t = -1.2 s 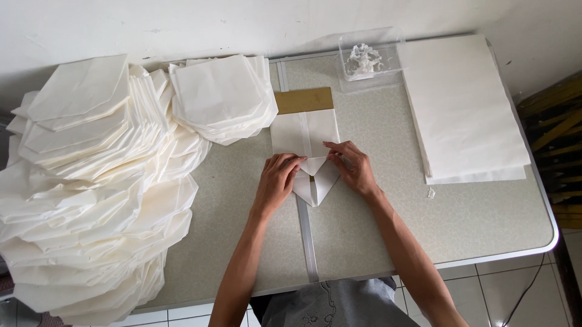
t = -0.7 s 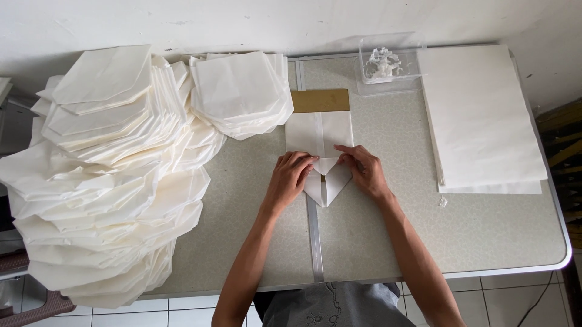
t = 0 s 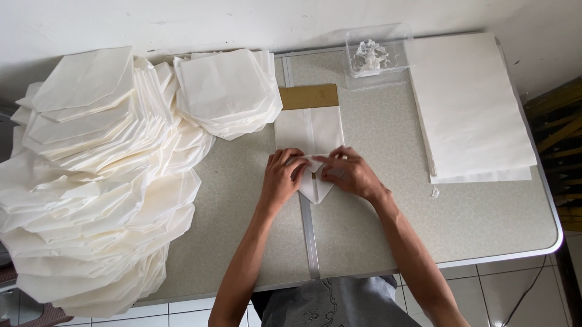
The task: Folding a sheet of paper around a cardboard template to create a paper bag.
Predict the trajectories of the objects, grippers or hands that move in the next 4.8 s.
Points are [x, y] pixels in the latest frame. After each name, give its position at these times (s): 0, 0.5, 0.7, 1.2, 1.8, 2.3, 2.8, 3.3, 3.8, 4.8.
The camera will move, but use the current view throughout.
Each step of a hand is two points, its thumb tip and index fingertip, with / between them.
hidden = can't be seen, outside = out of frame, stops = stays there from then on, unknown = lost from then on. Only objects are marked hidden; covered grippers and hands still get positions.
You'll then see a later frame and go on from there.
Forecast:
left hand: [305, 165]/[308, 164] [304, 183]/[308, 170] [307, 198]/[307, 186] [306, 192]/[305, 189] [309, 188]/[306, 188] [311, 181]/[309, 175] [318, 173]/[304, 161] [316, 181]/[307, 154] [309, 185]/[306, 154] [314, 185]/[321, 178]
right hand: [322, 178]/[316, 158] [328, 203]/[317, 200] [326, 205]/[315, 202] [327, 198]/[323, 168] [328, 186]/[327, 158] [329, 180]/[331, 152] [320, 172]/[330, 146] [325, 182]/[330, 144] [331, 184]/[339, 139] [330, 185]/[324, 160]

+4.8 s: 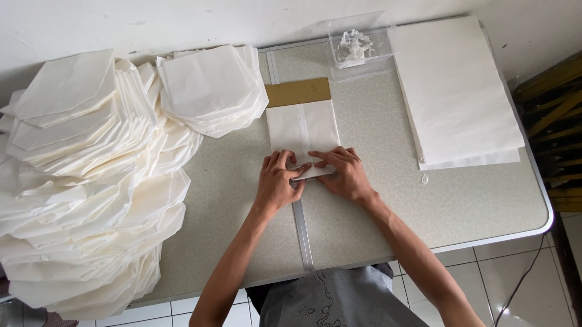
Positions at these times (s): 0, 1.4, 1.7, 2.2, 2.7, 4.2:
white paper bag: [304, 137] [318, 144] [307, 131] [302, 146] [323, 144] [214, 89]
yellow-brown cardboard template: [298, 93] [299, 92] [260, 91] [254, 157] [265, 158] [316, 174]
left hand: [303, 178]/[309, 171] [307, 164]/[303, 171] [302, 168]/[300, 175] [245, 149]/[245, 172] [246, 153]/[249, 166] [280, 159]/[265, 161]
right hand: [318, 177]/[311, 153] [349, 166]/[378, 128] [342, 167]/[361, 132] [346, 133]/[355, 106] [369, 125]/[384, 107] [242, 120]/[220, 116]

